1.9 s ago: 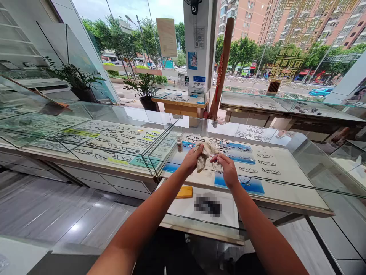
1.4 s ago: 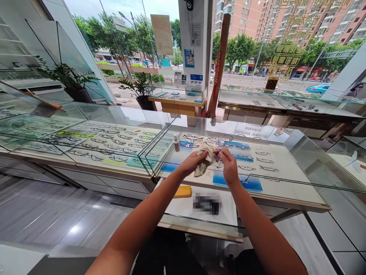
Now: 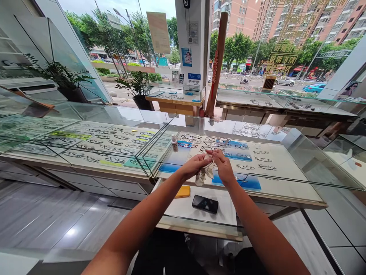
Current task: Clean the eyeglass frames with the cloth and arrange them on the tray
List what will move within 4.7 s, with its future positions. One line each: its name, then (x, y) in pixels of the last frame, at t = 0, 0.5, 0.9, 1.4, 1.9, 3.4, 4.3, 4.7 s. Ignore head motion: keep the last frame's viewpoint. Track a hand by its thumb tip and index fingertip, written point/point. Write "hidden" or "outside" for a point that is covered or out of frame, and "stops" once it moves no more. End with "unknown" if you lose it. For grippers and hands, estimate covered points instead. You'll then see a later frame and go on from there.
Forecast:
beige cleaning cloth: (202, 171) (203, 169) (203, 168) (204, 169) (204, 168) (205, 166) (144, 136) (157, 142)
thin dark eyeglass frames: (210, 157) (210, 156) (210, 156) (210, 155) (210, 155) (212, 153) (220, 153) (220, 152)
left hand: (212, 159)/(213, 163) (212, 160)/(214, 159) (210, 157)/(213, 160) (210, 155)/(213, 159) (210, 154)/(212, 159) (213, 161)/(214, 159) (144, 138)/(143, 130) (163, 143)/(156, 137)
right hand: (212, 153)/(205, 153) (214, 152)/(208, 154) (215, 152)/(209, 156) (213, 153)/(207, 158) (213, 153)/(208, 159) (214, 153)/(212, 153) (225, 148)/(224, 150) (225, 149)/(224, 151)

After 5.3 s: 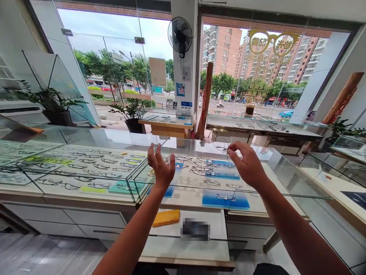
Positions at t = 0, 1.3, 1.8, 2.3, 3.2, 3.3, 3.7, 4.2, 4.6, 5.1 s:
thin dark eyeglass frames: (222, 148) (210, 191) (212, 188) (214, 192) (214, 196) (214, 196) (212, 197) (215, 197) (220, 206) (219, 204)
left hand: (172, 155)/(160, 144) (198, 195)/(190, 178) (202, 196)/(193, 180) (204, 197)/(194, 181) (206, 203)/(196, 184) (206, 203)/(197, 184) (206, 203)/(197, 186) (208, 204)/(199, 187) (215, 216)/(209, 193) (213, 216)/(208, 193)
right hand: (230, 150)/(228, 154) (226, 200)/(225, 179) (232, 198)/(233, 183) (242, 187)/(237, 190) (240, 187)/(235, 194) (239, 187)/(234, 193) (237, 189)/(232, 196) (239, 190)/(232, 190) (245, 188)/(221, 193) (246, 185)/(225, 184)

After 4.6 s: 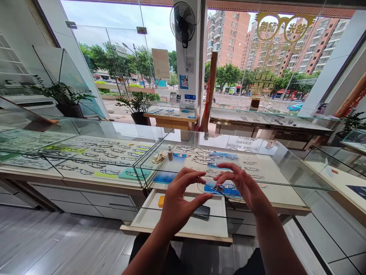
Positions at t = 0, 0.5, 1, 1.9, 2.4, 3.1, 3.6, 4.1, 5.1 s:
thin dark eyeglass frames: (216, 186) (215, 184) (216, 183) (210, 197) (205, 197) (199, 183) (194, 165) (189, 154) (184, 151)
left hand: (211, 194)/(206, 174) (209, 193)/(205, 173) (206, 190)/(199, 171) (209, 204)/(210, 180) (201, 202)/(203, 178) (204, 188)/(204, 191) (192, 172)/(189, 174) (184, 160)/(185, 161) (177, 158)/(177, 160)
right hand: (241, 169)/(218, 175) (242, 167)/(223, 168) (236, 177)/(227, 187) (217, 196)/(214, 197) (209, 199)/(210, 202) (204, 191)/(201, 190) (224, 177)/(221, 176) (238, 159)/(236, 165) (239, 158)/(242, 169)

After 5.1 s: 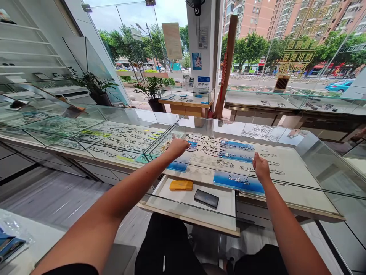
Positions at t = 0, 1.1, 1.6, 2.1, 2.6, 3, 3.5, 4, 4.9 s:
dark round eyeglass frames: hidden hidden (202, 133) (201, 144) (206, 150) (208, 152) (209, 154) (207, 147) (204, 147)
left hand: (184, 147)/(185, 150) (189, 141)/(188, 143) (198, 136)/(198, 136) (201, 145)/(200, 148) (205, 153)/(204, 153) (207, 155)/(205, 155) (208, 156)/(205, 157) (198, 145)/(196, 147) (204, 151)/(202, 151)
right hand: (256, 152)/(257, 166) (261, 151)/(257, 166) (261, 151)/(259, 165) (227, 156)/(232, 157) (208, 155)/(217, 157) (209, 155)/(217, 155) (211, 158)/(216, 157) (220, 154)/(224, 157) (207, 161)/(212, 145)

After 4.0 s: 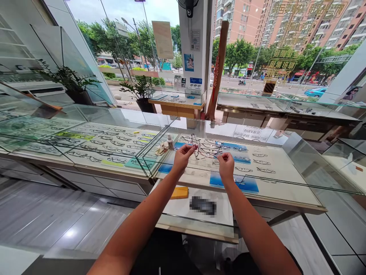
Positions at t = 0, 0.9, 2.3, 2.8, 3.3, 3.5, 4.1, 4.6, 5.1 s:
dark round eyeglass frames: (205, 150) (202, 149) (209, 152) (209, 153) (212, 151) (212, 151) (205, 155) (203, 155) (214, 154)
small spray bottle: (170, 143) (170, 143) hidden (166, 141) (192, 148) (193, 151) (196, 155) (198, 156) (203, 162)
left hand: (196, 148)/(194, 149) (202, 153)/(200, 153) (177, 144)/(175, 139) (175, 144)/(172, 137) (196, 148)/(193, 141) (193, 147)/(198, 146) (197, 149)/(200, 157) (199, 151)/(201, 159) (206, 157)/(204, 166)
right hand: (218, 155)/(221, 159) (205, 163)/(210, 147) (208, 159)/(206, 158) (208, 159)/(206, 160) (210, 156)/(207, 158) (210, 155)/(206, 158) (207, 158)/(202, 163) (204, 159)/(199, 164) (213, 152)/(207, 157)

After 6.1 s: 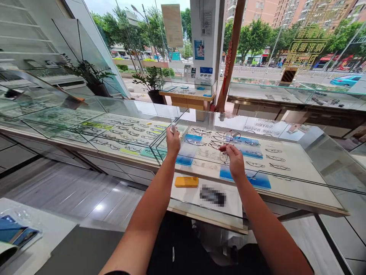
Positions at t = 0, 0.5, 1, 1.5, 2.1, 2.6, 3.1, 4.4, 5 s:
beige cleaning cloth: (175, 140) (175, 140) (179, 139) (206, 144) (217, 161) (213, 150) (216, 149) (209, 142) (209, 148)
small spray bottle: (173, 130) (159, 135) stops
left hand: (180, 129)/(179, 129) (165, 137)/(157, 132) (179, 144)/(179, 136) (204, 145)/(209, 145) (220, 164)/(223, 165) (213, 146)/(212, 144) (215, 146)/(215, 144) (206, 136)/(206, 140) (208, 138)/(205, 142)

